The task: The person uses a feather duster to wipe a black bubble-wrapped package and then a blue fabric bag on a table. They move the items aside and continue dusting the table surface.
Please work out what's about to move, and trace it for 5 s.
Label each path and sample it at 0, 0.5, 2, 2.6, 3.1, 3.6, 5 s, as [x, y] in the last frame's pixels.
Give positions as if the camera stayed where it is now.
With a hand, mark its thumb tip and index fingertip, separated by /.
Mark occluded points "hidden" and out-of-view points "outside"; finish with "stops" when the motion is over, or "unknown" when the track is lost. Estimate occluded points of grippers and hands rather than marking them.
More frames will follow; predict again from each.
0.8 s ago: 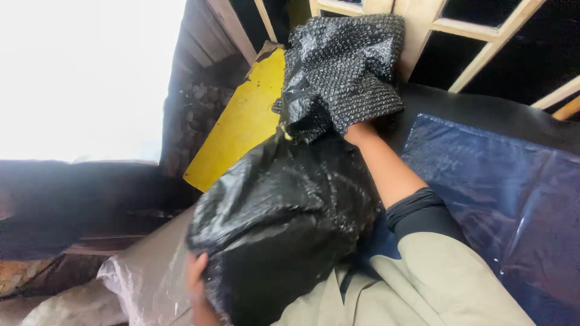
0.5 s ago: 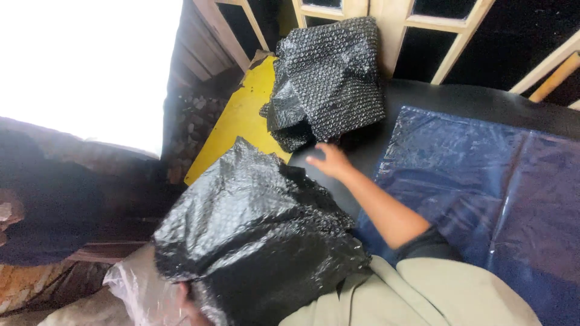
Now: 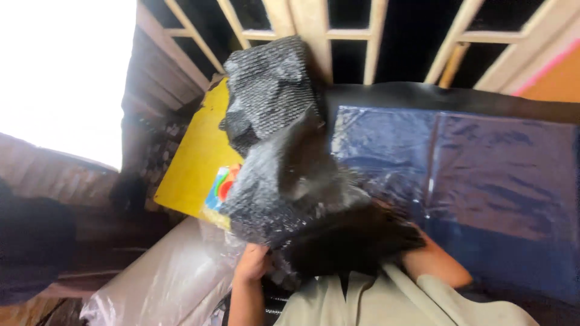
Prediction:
black bubble wrap sheet: [308, 204] [438, 180] [398, 203] [393, 208] [337, 213] [354, 214] [385, 207]
left hand: [268, 233]/[268, 232] [341, 219]/[329, 215] [300, 211]/[296, 206] [319, 239]/[304, 216] [241, 177]/[236, 164] [336, 223]/[316, 208] [338, 180]/[312, 144]
right hand: [376, 201]/[367, 189] [445, 224]/[457, 180] [438, 255]/[439, 246] [402, 262]/[400, 254] [475, 250]/[474, 241] [429, 252]/[449, 244] [464, 235]/[473, 224]

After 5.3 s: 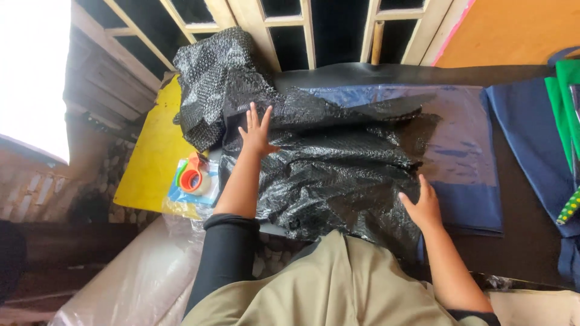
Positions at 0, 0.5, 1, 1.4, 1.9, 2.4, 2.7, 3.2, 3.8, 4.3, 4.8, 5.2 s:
black bubble wrap sheet: [326, 163] [320, 158] [320, 154] [320, 157] [321, 163] [317, 167] [318, 168] [316, 170] [314, 172] [312, 166] [317, 159] [319, 154]
blue fabric bag with clear panel: [444, 156] [444, 156] [444, 156] [444, 156] [444, 156] [440, 156] [440, 157] [469, 155] [462, 154] stops
left hand: [278, 151]/[270, 106] [270, 144]/[270, 117] [320, 174]/[315, 147] [360, 229]/[355, 192] [360, 225]/[354, 193] [355, 224]/[351, 198] [355, 224]/[350, 198] [348, 221]/[344, 200] [324, 211]/[317, 191] [259, 155]/[251, 140] [270, 133]/[264, 113] [279, 140]/[266, 117]
right hand: [400, 196]/[422, 177] [390, 210]/[404, 191] [389, 209]/[403, 190] [387, 207]/[401, 188] [402, 211]/[406, 187] [465, 209]/[489, 198] [471, 200]/[485, 194] [550, 190]/[569, 181] [395, 191]/[421, 178] [392, 184]/[402, 178] [394, 185]/[406, 183] [390, 183]/[401, 180]

